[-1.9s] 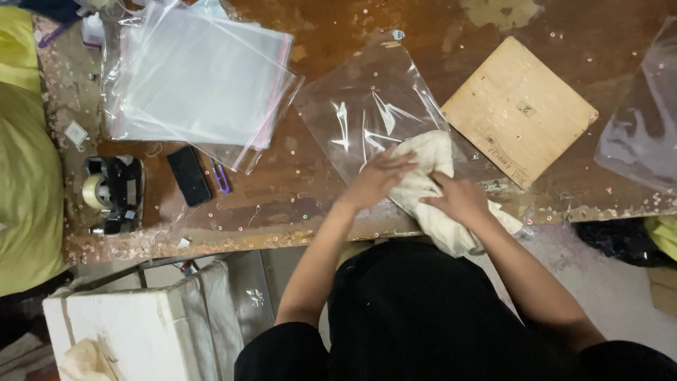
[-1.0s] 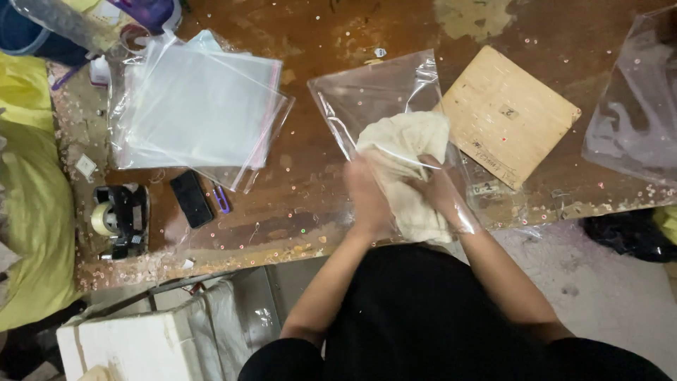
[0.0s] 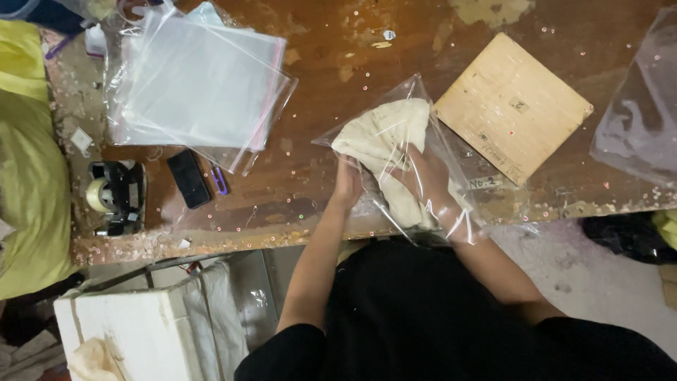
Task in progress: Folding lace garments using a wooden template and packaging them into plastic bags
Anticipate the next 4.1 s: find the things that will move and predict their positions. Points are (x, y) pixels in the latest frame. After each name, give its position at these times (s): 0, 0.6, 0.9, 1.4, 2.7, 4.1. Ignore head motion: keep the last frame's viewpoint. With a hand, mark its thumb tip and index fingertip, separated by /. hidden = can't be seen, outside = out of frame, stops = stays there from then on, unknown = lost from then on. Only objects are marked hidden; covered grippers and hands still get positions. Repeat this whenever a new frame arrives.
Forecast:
folded cream garment: (389, 153) (390, 155) (403, 160) (399, 163) (406, 77) (398, 105)
clear plastic bag: (400, 161) (398, 156) (402, 159) (398, 162) (407, 81) (399, 114)
left hand: (329, 144)/(346, 144) (384, 149)/(373, 128) (388, 140)/(376, 123) (393, 150)/(382, 129) (447, 128)/(436, 124) (359, 178)/(363, 182)
right hand: (388, 163)/(403, 144) (389, 133)/(410, 107) (383, 202)/(384, 163) (407, 226)/(403, 202) (424, 164)/(407, 167) (373, 199)/(370, 197)

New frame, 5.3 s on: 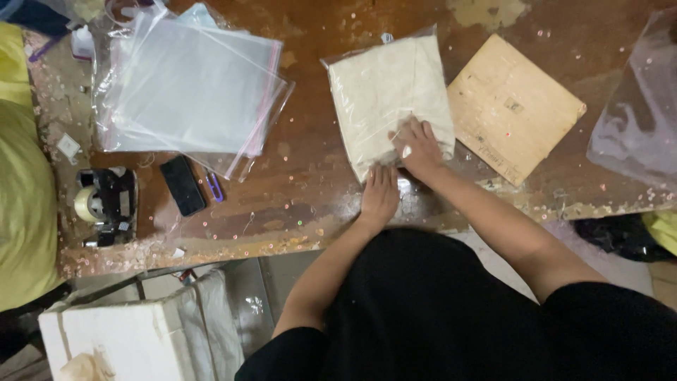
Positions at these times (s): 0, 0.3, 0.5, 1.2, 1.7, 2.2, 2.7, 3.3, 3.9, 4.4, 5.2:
folded cream garment: (391, 104) (391, 99) (395, 101) (395, 104) (390, 110) (384, 108) (389, 111) (385, 114) (371, 112) stops
clear plastic bag: (391, 110) (392, 104) (395, 105) (395, 110) (391, 116) (385, 114) (391, 117) (387, 120) (379, 111) (378, 120) (376, 125)
left hand: (398, 187)/(392, 164) (414, 182)/(403, 159) (414, 187)/(405, 166) (411, 197)/(401, 170) (410, 193)/(396, 181) (405, 173)/(396, 168) (407, 170)/(397, 162) (391, 209)/(380, 191) (366, 199)/(353, 186) (344, 201)/(347, 191) (336, 189)/(345, 197)
right hand: (396, 145)/(391, 135) (398, 144)/(388, 136) (406, 168)/(395, 159) (390, 158)/(381, 133) (394, 173)/(385, 147) (386, 156)/(374, 137) (388, 182)/(377, 158) (367, 183)/(360, 168) (387, 196)/(384, 169) (350, 209)/(349, 203) (347, 211)/(350, 206)

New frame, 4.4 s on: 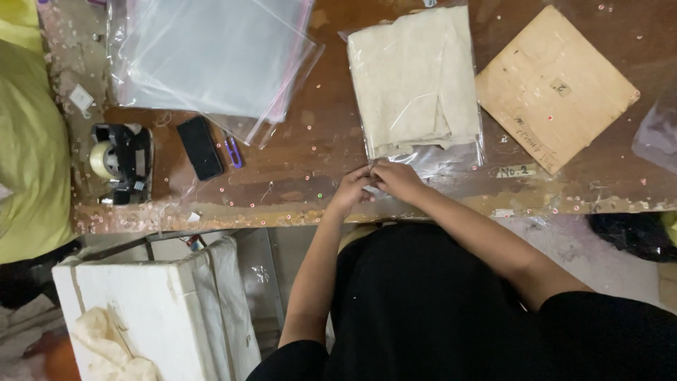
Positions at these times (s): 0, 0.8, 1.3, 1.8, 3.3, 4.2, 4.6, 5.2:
folded cream garment: (413, 79) (413, 79) (413, 79) (413, 79) (410, 62) outside outside outside
clear plastic bag: (415, 93) (412, 98) (405, 104) (413, 97) (408, 63) outside outside outside
left hand: (370, 178)/(373, 168) (364, 165)/(371, 173) (355, 171)/(358, 172) (353, 170)/(362, 161) (421, 135)/(423, 120) (340, 93)/(344, 84) (398, 127)/(396, 113) (439, 249)/(463, 241)
right hand: (376, 186)/(375, 180) (373, 188)/(377, 183) (534, 172)/(537, 167) (488, 165)/(486, 155) (416, 172)/(423, 159) outside outside (460, 249)/(476, 240)

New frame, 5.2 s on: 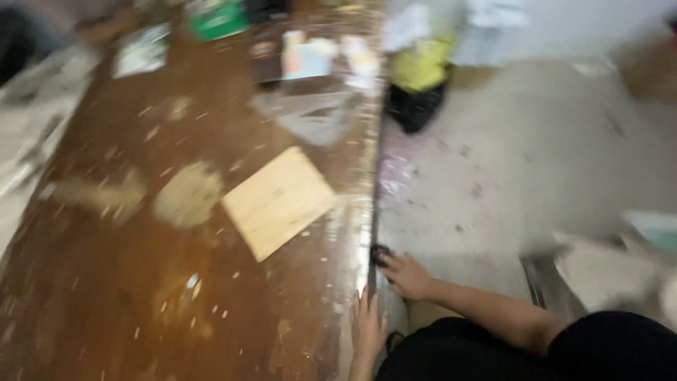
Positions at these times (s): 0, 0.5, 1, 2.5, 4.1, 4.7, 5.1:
cream long-sleeved lace garment: hidden outside outside outside hidden (210, 273) (232, 274)
left hand: (384, 313)/(377, 290) (560, 317)/(562, 306) outside outside unknown
right hand: (389, 287)/(382, 272) outside outside outside unknown

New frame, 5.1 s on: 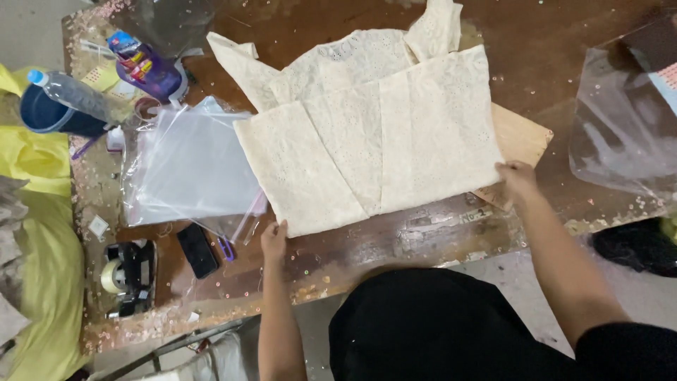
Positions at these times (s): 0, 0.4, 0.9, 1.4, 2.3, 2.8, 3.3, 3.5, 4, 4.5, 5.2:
square wooden template board: (518, 143) (518, 143) (518, 143) (518, 143) (512, 166) (571, 44) (346, 84) (343, 88) (350, 81) stops
cream long-sleeved lace garment: (370, 135) (374, 148) (374, 165) (374, 165) (374, 165) (374, 165) (374, 165) (374, 165) (376, 169) (384, 173) (391, 161)
left hand: (285, 222)/(285, 224) (294, 249)/(293, 255) (352, 242)/(345, 222) (391, 270)/(390, 247) (396, 246)/(391, 225) (360, 180)/(358, 171) (324, 128)/(311, 120) (321, 132)/(307, 125) (290, 248)/(271, 248) (324, 242)/(321, 213) (308, 224)/(288, 213)
right hand: (495, 164)/(503, 164) (508, 175)/(512, 178) (425, 224)/(433, 203) (412, 240)/(403, 220) (507, 159)/(524, 162) (633, 122)/(641, 124) (390, 109)/(398, 105) (378, 119)/(385, 101) (333, 183)/(329, 161) (313, 192)/(326, 177) (297, 146)/(297, 139)

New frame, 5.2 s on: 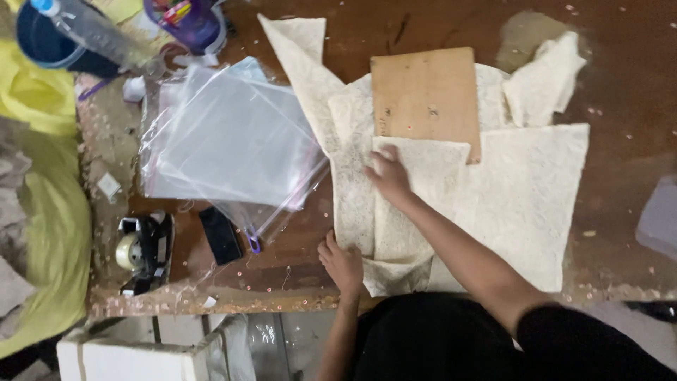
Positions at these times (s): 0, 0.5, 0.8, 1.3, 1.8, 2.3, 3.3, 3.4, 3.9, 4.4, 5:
cream long-sleeved lace garment: (450, 190) (467, 184) (476, 191) (473, 201) (474, 195) (462, 185) (473, 202) (471, 201) (456, 199) (459, 192) (450, 190)
left hand: (354, 250)/(333, 234) (388, 270)/(373, 232) (432, 268)/(427, 237) (402, 317)/(395, 286) (407, 313)/(412, 298) (444, 294)/(453, 277) (449, 308)/(447, 287) (446, 313)/(447, 290) (487, 257)/(487, 250) (521, 260)/(525, 265) (462, 269)/(465, 256)
right hand: (364, 168)/(364, 158) (371, 120)/(377, 107) (465, 200)/(468, 196) (422, 301)/(431, 297) (455, 303)/(454, 298) (526, 153)/(531, 160) (458, 292)/(454, 276) (453, 292)/(446, 277) (574, 213)/(572, 213) (495, 187)/(506, 157) (451, 206)/(454, 189)

